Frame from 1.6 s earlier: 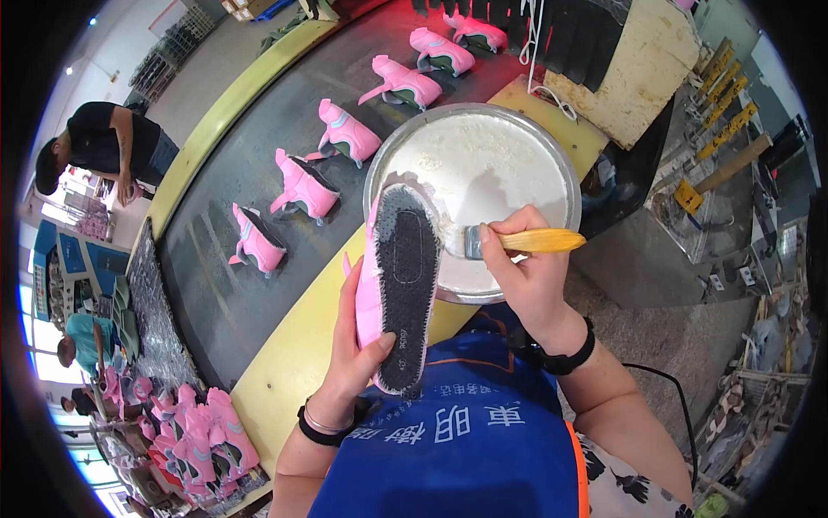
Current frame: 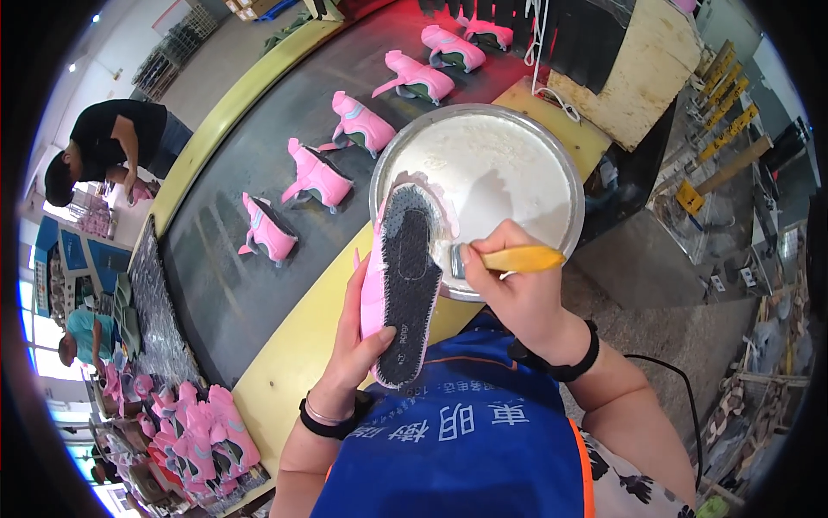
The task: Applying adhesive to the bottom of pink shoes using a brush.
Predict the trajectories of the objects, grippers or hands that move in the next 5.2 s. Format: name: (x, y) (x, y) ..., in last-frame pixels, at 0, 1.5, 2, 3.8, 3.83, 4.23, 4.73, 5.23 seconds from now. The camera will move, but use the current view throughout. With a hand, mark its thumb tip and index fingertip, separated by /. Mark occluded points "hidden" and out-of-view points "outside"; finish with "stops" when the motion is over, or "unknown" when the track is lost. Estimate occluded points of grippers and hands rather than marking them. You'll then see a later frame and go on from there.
yellow-handled glue brush: (502, 260) (482, 283) (480, 234) (447, 291) (442, 293) (552, 235) (551, 221) (540, 197)
pink shoe with black bottom: (402, 282) (364, 283) (397, 302) (358, 311) (355, 311) (259, 288) (248, 260) (247, 255)
left hand: (393, 333)/(378, 255) (352, 335)/(355, 259) (396, 354)/(372, 271) (348, 359)/(347, 286) (347, 358)/(344, 286) (263, 292)/(252, 288) (267, 253)/(237, 256) (235, 418)/(220, 439)
right hand: (466, 250)/(483, 256) (486, 264)/(418, 246) (430, 229)/(456, 231) (415, 284)/(432, 286) (412, 289)/(428, 290) (543, 219)/(551, 223) (548, 204)/(556, 215) (529, 174)/(529, 185)

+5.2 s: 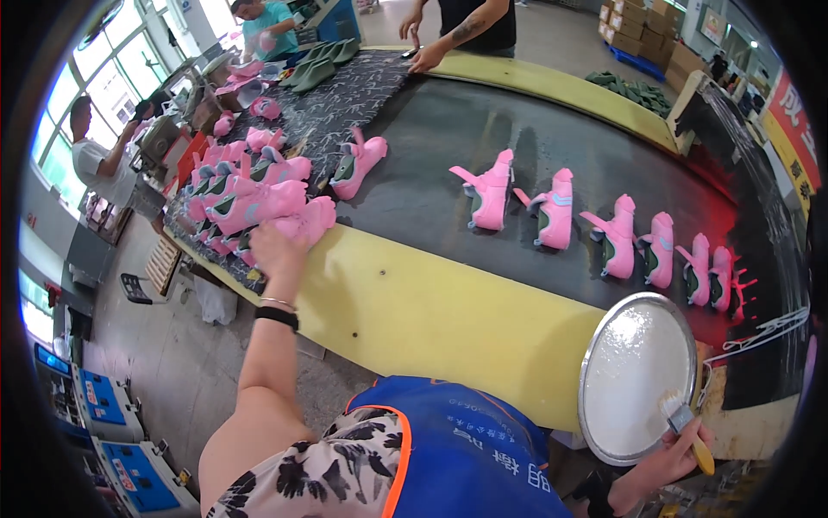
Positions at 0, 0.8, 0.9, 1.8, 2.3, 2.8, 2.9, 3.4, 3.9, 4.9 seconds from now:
yellow-handled glue brush: (688, 433) (662, 428) (657, 430) (628, 407) (656, 420) (633, 426) (647, 419) (648, 418) (644, 421) (619, 411)
pink shoe with black bottom: (300, 227) (454, 326) (463, 320) (553, 368) (576, 396) (594, 410) (595, 411) (582, 405) (574, 398) (569, 365)
left hand: (308, 239)/(273, 228) (438, 323)/(420, 283) (444, 324)/(432, 273) (508, 359)/(528, 333) (553, 374)/(558, 371) (577, 393)/(571, 387) (578, 395)/(570, 388) (556, 388)/(558, 379) (536, 391)/(554, 365) (527, 381)/(551, 326)
right hand: (701, 419)/(692, 422) (661, 415)/(669, 416) (655, 416)/(661, 418) (621, 400)/(629, 403) (645, 410)/(656, 407) (623, 421)/(638, 414) (630, 417)/(645, 412) (639, 406)/(646, 408) (643, 398)/(640, 410) (621, 389)/(617, 403)

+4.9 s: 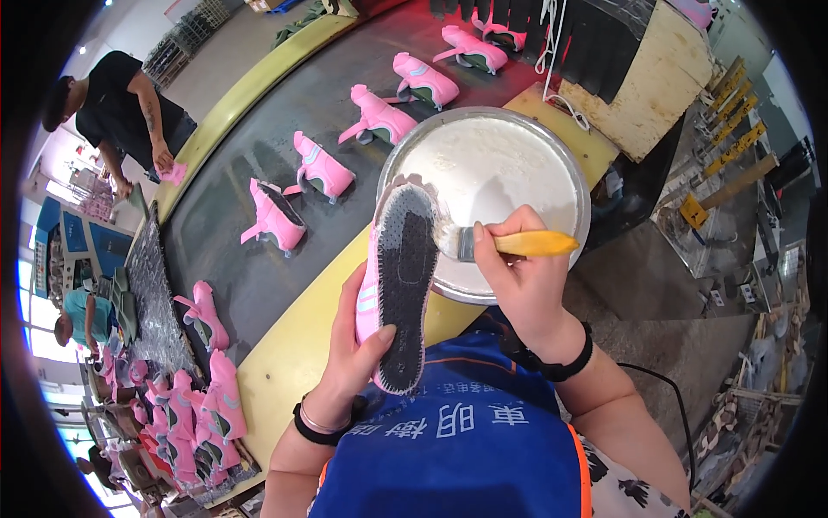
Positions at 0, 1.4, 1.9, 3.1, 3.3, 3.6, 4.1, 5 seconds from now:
yellow-handled glue brush: (505, 243) (503, 253) (428, 297) (468, 254) (494, 247) (521, 226) (507, 223) (501, 226)
pink shoe with black bottom: (399, 285) (380, 288) (378, 296) (364, 312) (307, 282) (245, 272) (247, 245) (247, 245)
pink shoe with black bottom: (207, 317) (207, 317) (207, 317) (207, 317) (207, 317) (207, 317) (211, 311) (285, 360)
left hand: (397, 329)/(378, 262) (376, 331)/(355, 264) (385, 341)/(354, 273) (366, 344)/(339, 280) (311, 307)/(285, 277) (259, 269)/(231, 274) (231, 264)/(202, 273) (288, 371)/(283, 371)
right hand: (478, 230)/(493, 240) (457, 242)/(476, 251) (390, 293)/(413, 291) (444, 250)/(454, 255) (484, 236)/(493, 241) (518, 210)/(526, 220) (496, 207)/(508, 215) (496, 212)/(502, 215)

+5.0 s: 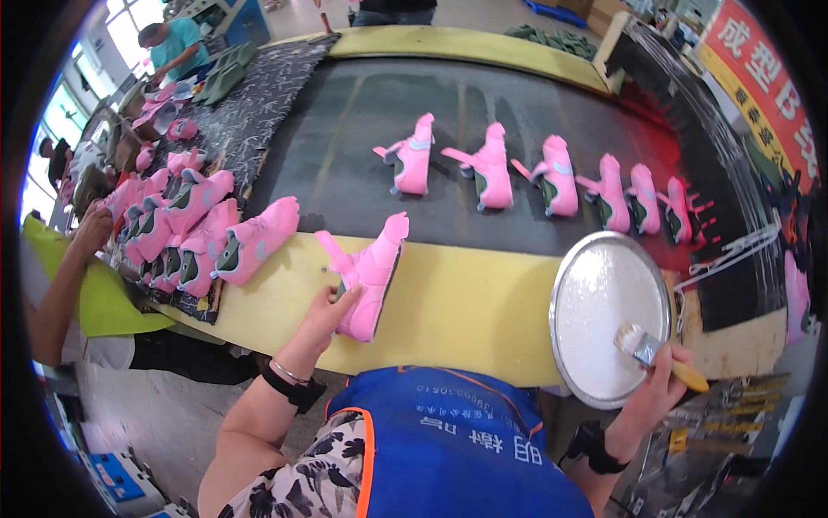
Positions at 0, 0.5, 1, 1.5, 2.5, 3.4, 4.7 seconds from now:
yellow-handled glue brush: (660, 359) (633, 351) (643, 348) (632, 376) (634, 351) (618, 359) (605, 343)
pink shoe with black bottom: (370, 278) (419, 283) (558, 345) (590, 360) (580, 356) (566, 321) (545, 327)
left hand: (359, 287)/(341, 278) (397, 307)/(400, 258) (521, 339)/(529, 314) (566, 350)/(558, 340) (529, 364)/(543, 319) (511, 340)/(525, 277) (486, 343)/(508, 281)
right hand: (666, 349)/(666, 353) (625, 345)/(632, 345) (639, 341)/(643, 342) (617, 370)/(634, 360) (629, 336)/(631, 346) (612, 339)/(611, 354) (598, 323)/(599, 343)

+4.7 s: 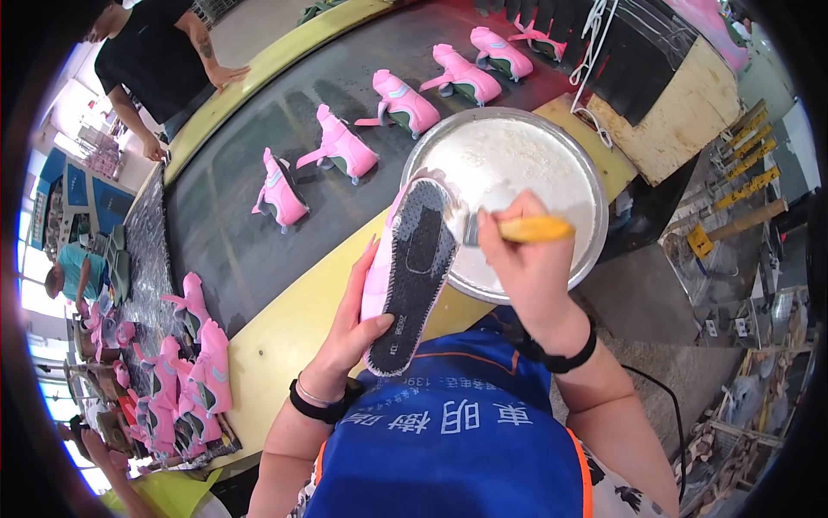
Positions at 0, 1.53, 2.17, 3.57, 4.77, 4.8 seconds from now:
yellow-handled glue brush: (507, 229) (492, 272) (543, 242) (515, 242) (551, 200) (552, 202)
pink shoe with black bottom: (409, 275) (397, 284) (304, 258) (273, 204) stops
pink shoe with black bottom: (212, 368) (212, 368) (212, 368) (278, 337) (390, 298) (399, 294)
left hand: (391, 321)/(384, 245) (377, 339)/(360, 256) (292, 275)/(278, 267) (286, 351)/(258, 355) (367, 339)/(374, 285) (372, 337)/(381, 282)
right hand: (480, 217)/(500, 233) (459, 257)/(481, 266) (534, 229)/(546, 238) (505, 227)/(521, 230) (545, 204)/(554, 198) (543, 207)/(552, 200)

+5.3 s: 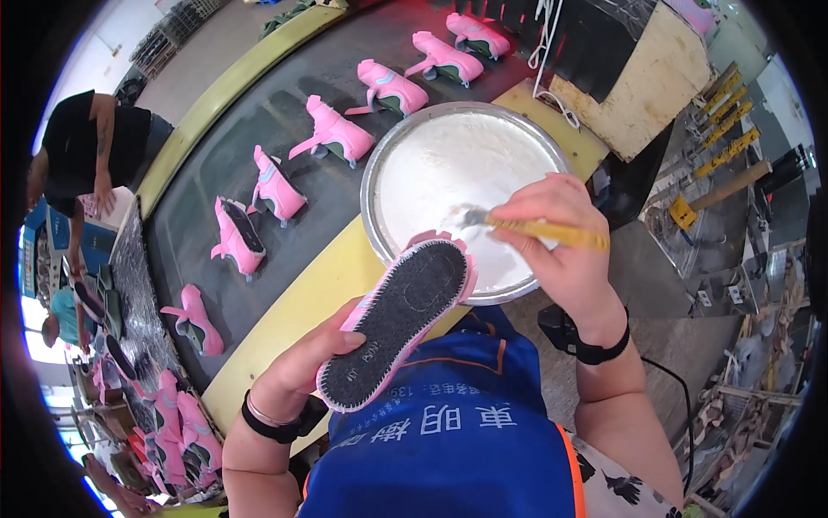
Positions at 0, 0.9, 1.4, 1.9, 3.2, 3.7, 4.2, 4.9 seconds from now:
yellow-handled glue brush: (524, 227) (510, 224) (517, 228) (495, 227) (458, 201) (454, 292) (394, 313) (543, 216)
pink shoe with black bottom: (395, 321) (402, 325) (386, 328) (380, 328) (343, 327) (318, 322) (324, 330) (214, 287)
left hand: (357, 334)/(393, 299) (358, 357)/(389, 295) (356, 370)/(376, 294) (369, 370)/(360, 283) (349, 366)/(336, 281) (332, 351)/(328, 281) (357, 360)/(320, 287) (242, 287)/(217, 283)
right hand: (500, 226)/(510, 208) (491, 231)/(498, 225) (479, 220)/(495, 222) (466, 217)/(482, 227) (418, 203)/(444, 215) (408, 286)/(430, 293) (355, 313)/(378, 311) (539, 202)/(548, 212)

